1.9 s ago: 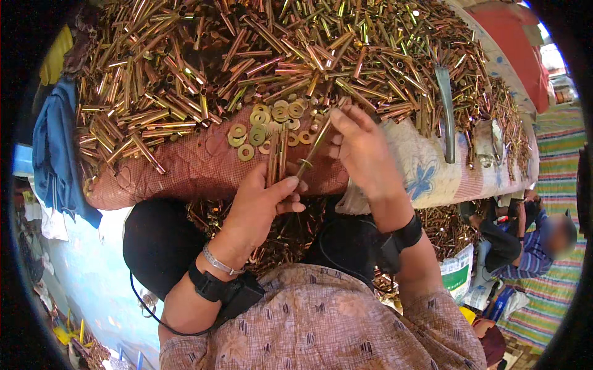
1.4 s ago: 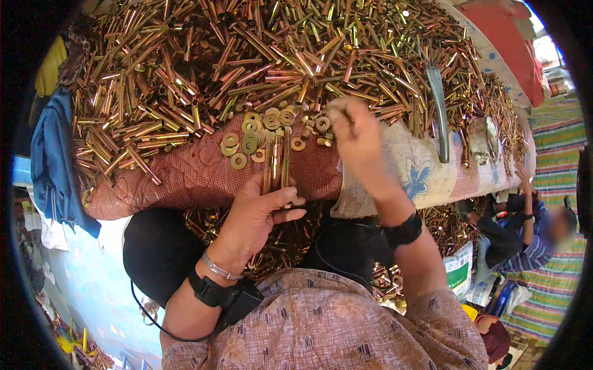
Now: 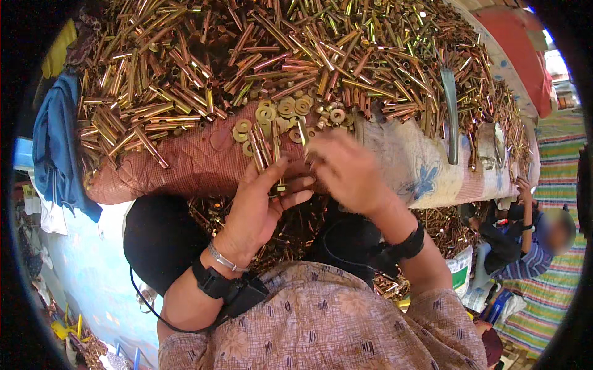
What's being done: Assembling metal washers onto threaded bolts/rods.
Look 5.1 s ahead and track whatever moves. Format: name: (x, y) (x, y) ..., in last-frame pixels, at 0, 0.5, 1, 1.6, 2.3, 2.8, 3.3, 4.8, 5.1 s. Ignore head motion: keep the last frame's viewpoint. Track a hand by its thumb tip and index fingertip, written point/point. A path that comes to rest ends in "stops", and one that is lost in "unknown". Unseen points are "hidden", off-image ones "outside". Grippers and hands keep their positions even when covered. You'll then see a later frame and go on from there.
bunch of brass-coloured bolts: (265, 155) (270, 158) (276, 159) (278, 161) (281, 159) (282, 158) (275, 155) (257, 158) (262, 159)
threaded bolt: (304, 137) (299, 143) (309, 150) (313, 155) (314, 157) (315, 162) hidden hidden hidden
flat washer: hidden (338, 115) (321, 119) (312, 155) (312, 159) (316, 159) hidden hidden hidden
metal sleeve: hidden hidden hidden (345, 115) (343, 120) (334, 133) (306, 147) hidden hidden
left hand: (284, 160)/(291, 155) (294, 174)/(290, 158) (300, 179)/(295, 164) (301, 180)/(296, 168) (299, 184)/(293, 167) (304, 183)/(299, 165) (300, 176)/(297, 158) (289, 175)/(279, 164) (292, 179)/(284, 169)
right hand: (326, 154)/(315, 139) (325, 145)/(317, 126) (327, 131)/(331, 128) (358, 101)/(352, 94) (356, 104)/(348, 103) (344, 113)/(335, 113) (365, 92)/(364, 86) (319, 126)/(321, 121) (321, 118)/(319, 116)

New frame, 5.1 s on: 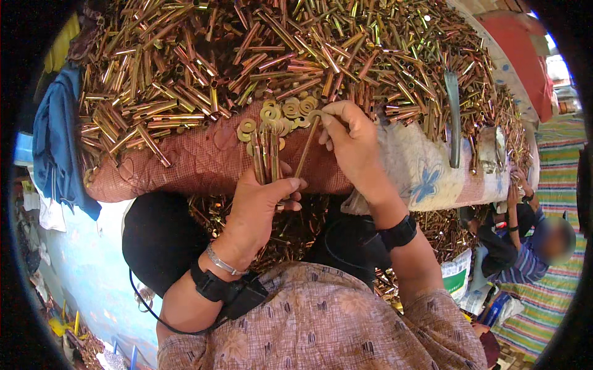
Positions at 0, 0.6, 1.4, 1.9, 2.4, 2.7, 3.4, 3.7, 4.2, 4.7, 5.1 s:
bunch of brass-coloured bolts: (266, 159) (258, 156) (262, 158) (264, 159) (267, 160) (278, 163) stops
flat washer: (317, 113) (296, 148) (301, 150) (303, 152) hidden hidden hidden hidden hidden hidden hidden
metal sleeve: hidden hidden hidden (329, 95) (310, 142) (301, 158) hidden hidden hidden hidden hidden
right hand: (325, 120)/(323, 117) (321, 97)/(309, 86) (310, 98)/(306, 84) (335, 86)/(328, 85) (313, 145)/(307, 144) (309, 150)/(303, 144) (341, 85)/(342, 71) (363, 59)/(364, 53) (345, 72)/(348, 57) (336, 91)/(334, 84) (329, 93)/(332, 81)

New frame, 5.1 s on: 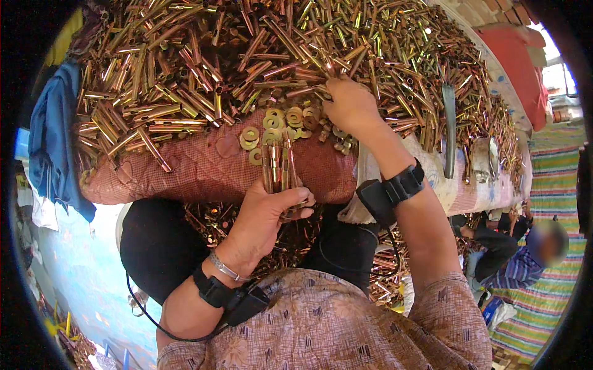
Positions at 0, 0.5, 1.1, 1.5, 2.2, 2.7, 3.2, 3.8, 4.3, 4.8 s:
bunch of brass-coloured bolts: (279, 168) (276, 168) (272, 171) (270, 171) (273, 173) (276, 180) (267, 200) (249, 236) (244, 243) (248, 245)
threaded bolt: hidden (344, 77) (305, 155) (304, 155) (309, 166) (310, 178) (301, 201) (280, 235) (277, 243) (276, 249)
metal sleeve: hidden hidden hidden hidden hidden hidden hidden (315, 224) (321, 207) (302, 213)
left hand: (305, 190)/(299, 184) (303, 187)/(301, 178) (300, 189)/(298, 177) (299, 189)/(297, 183) (299, 196)/(295, 185) (296, 208)/(295, 197) (285, 229)/(283, 219) (267, 260)/(264, 248) (263, 266)/(262, 255) (264, 268)/(261, 256)
right hand: (329, 103)/(333, 91) (343, 90)/(348, 82) (327, 133)/(329, 120) (324, 128)/(322, 117) (330, 139)/(333, 131) (338, 161)/(336, 151) (334, 177)/(333, 164) (311, 225)/(311, 213) (326, 202)/(326, 196) (309, 201)/(308, 197)

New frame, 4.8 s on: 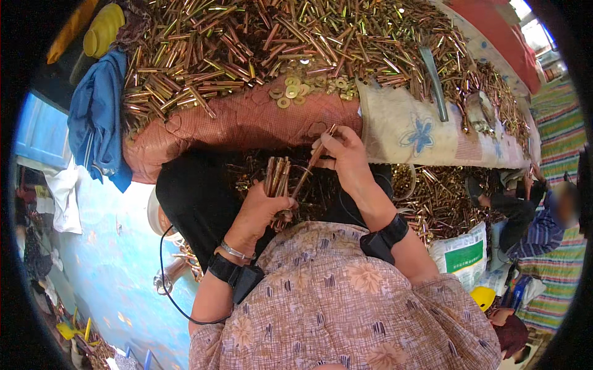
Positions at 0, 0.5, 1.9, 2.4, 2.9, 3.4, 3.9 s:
metal sleeve: (321, 148) (297, 166) (297, 174) (298, 179) (301, 181) (302, 186) (300, 188)
small nut: hidden hidden (321, 144) (317, 151) (311, 160) (313, 166) hidden
left hand: (293, 199)/(289, 191) (290, 183)/(292, 176) (291, 193)/(289, 185) (291, 196)/(289, 188) (292, 201)/(290, 190) (293, 205)/(288, 193) (288, 206)/(282, 196)
right hand: (325, 135)/(324, 135) (296, 162)/(296, 161) (327, 144)/(322, 141) (320, 154)/(317, 148) (315, 161)/(313, 155) (316, 166)/(316, 162) (308, 166)/(315, 168)

